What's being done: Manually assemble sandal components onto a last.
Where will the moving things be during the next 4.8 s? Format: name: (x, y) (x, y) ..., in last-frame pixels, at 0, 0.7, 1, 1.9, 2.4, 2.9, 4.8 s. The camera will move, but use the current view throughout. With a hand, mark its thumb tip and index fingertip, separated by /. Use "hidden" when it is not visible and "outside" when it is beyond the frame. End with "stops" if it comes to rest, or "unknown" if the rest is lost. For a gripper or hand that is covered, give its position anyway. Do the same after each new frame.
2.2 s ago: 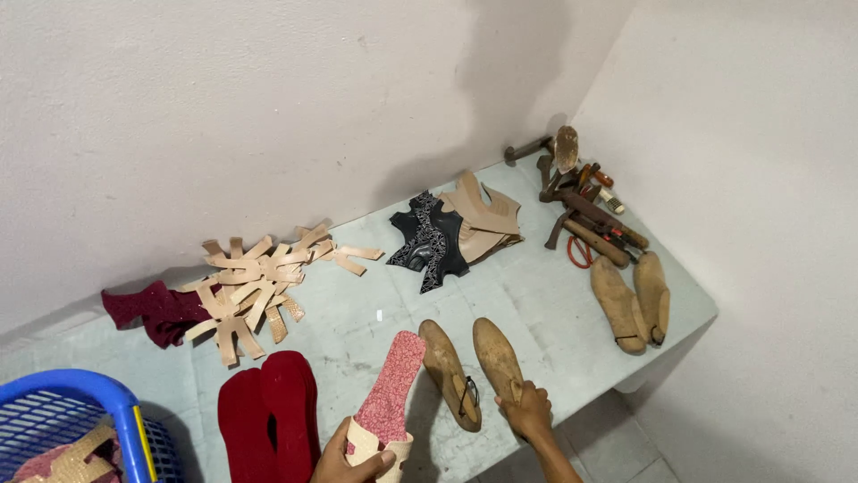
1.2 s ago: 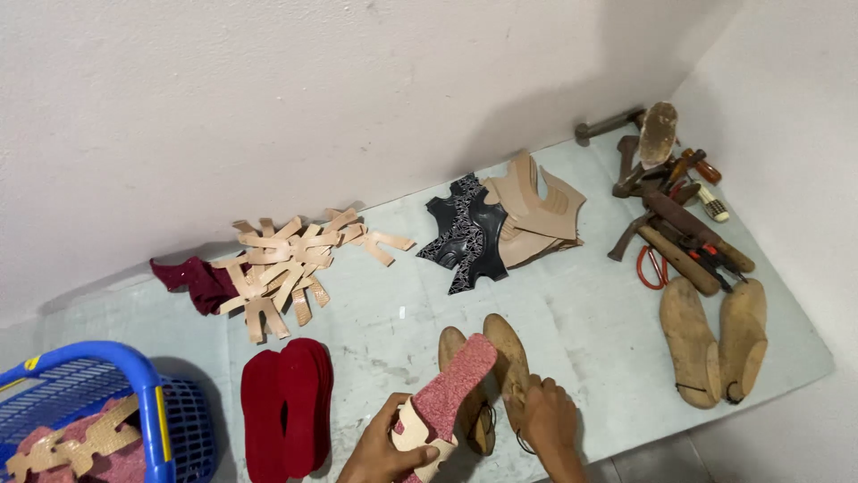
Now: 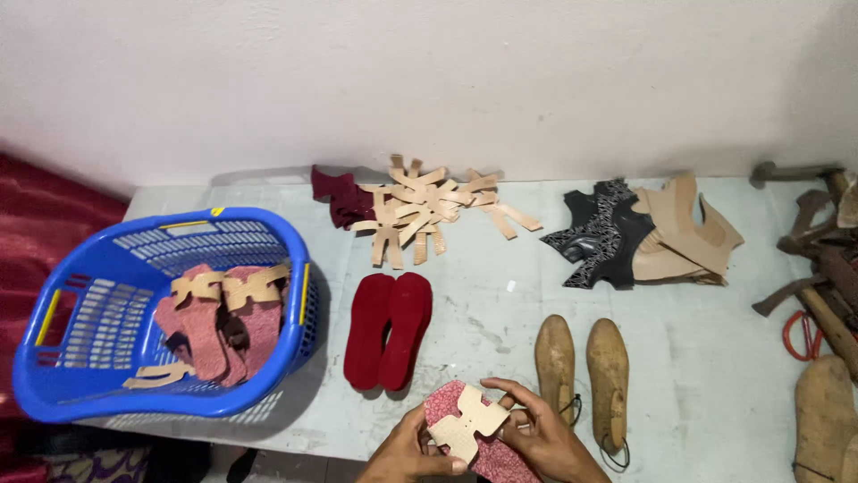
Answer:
pink sandal with cream strap: (479, 435) (307, 482) (281, 461) (219, 345) (240, 317) (268, 310) (267, 317)
left hand: (461, 464)/(461, 397) outside outside (117, 369)/(90, 327) (183, 316)/(170, 298) (183, 342)/(170, 297) (377, 376)/(378, 359)
right hand: (494, 429)/(483, 392) outside/(255, 479) outside/(219, 464) (198, 386)/(207, 336) (195, 364)/(185, 328) (256, 356)/(249, 323) (406, 380)/(415, 359)

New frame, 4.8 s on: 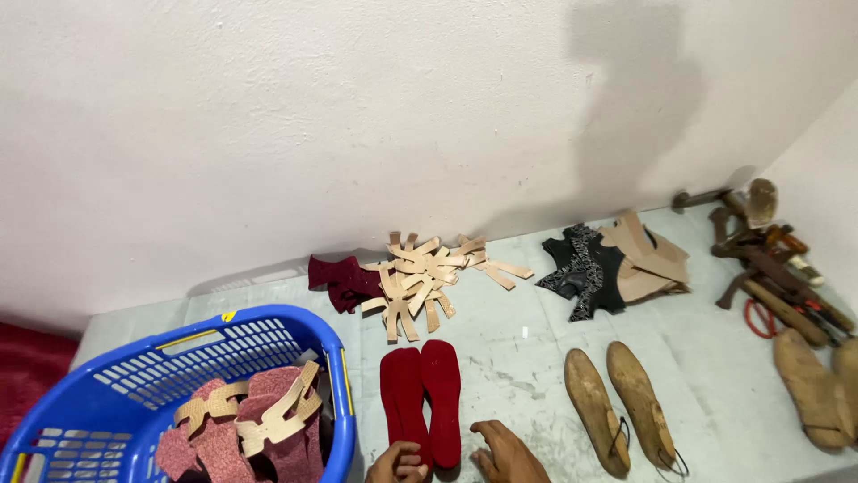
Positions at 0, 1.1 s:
left hand: (420, 468)/(414, 450) (439, 438)/(424, 414)
right hand: (474, 454)/(474, 431) (449, 441)/(451, 413)

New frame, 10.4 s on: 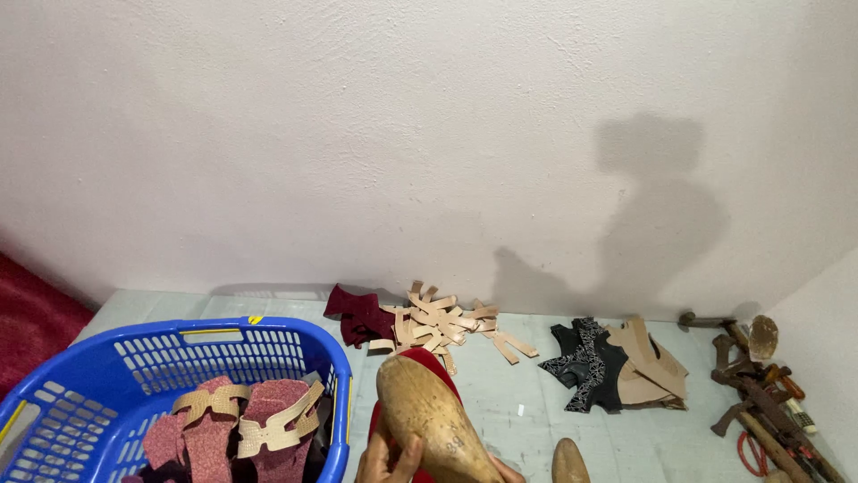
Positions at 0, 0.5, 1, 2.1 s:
wooden shoe last: (436, 423) (452, 417) (443, 424) (464, 448)
red insole: (432, 369) (399, 398) (404, 395) (448, 413)
left hand: (417, 438)/(393, 396) (421, 413)/(429, 407) (428, 413)/(428, 393) (452, 431)/(455, 436)

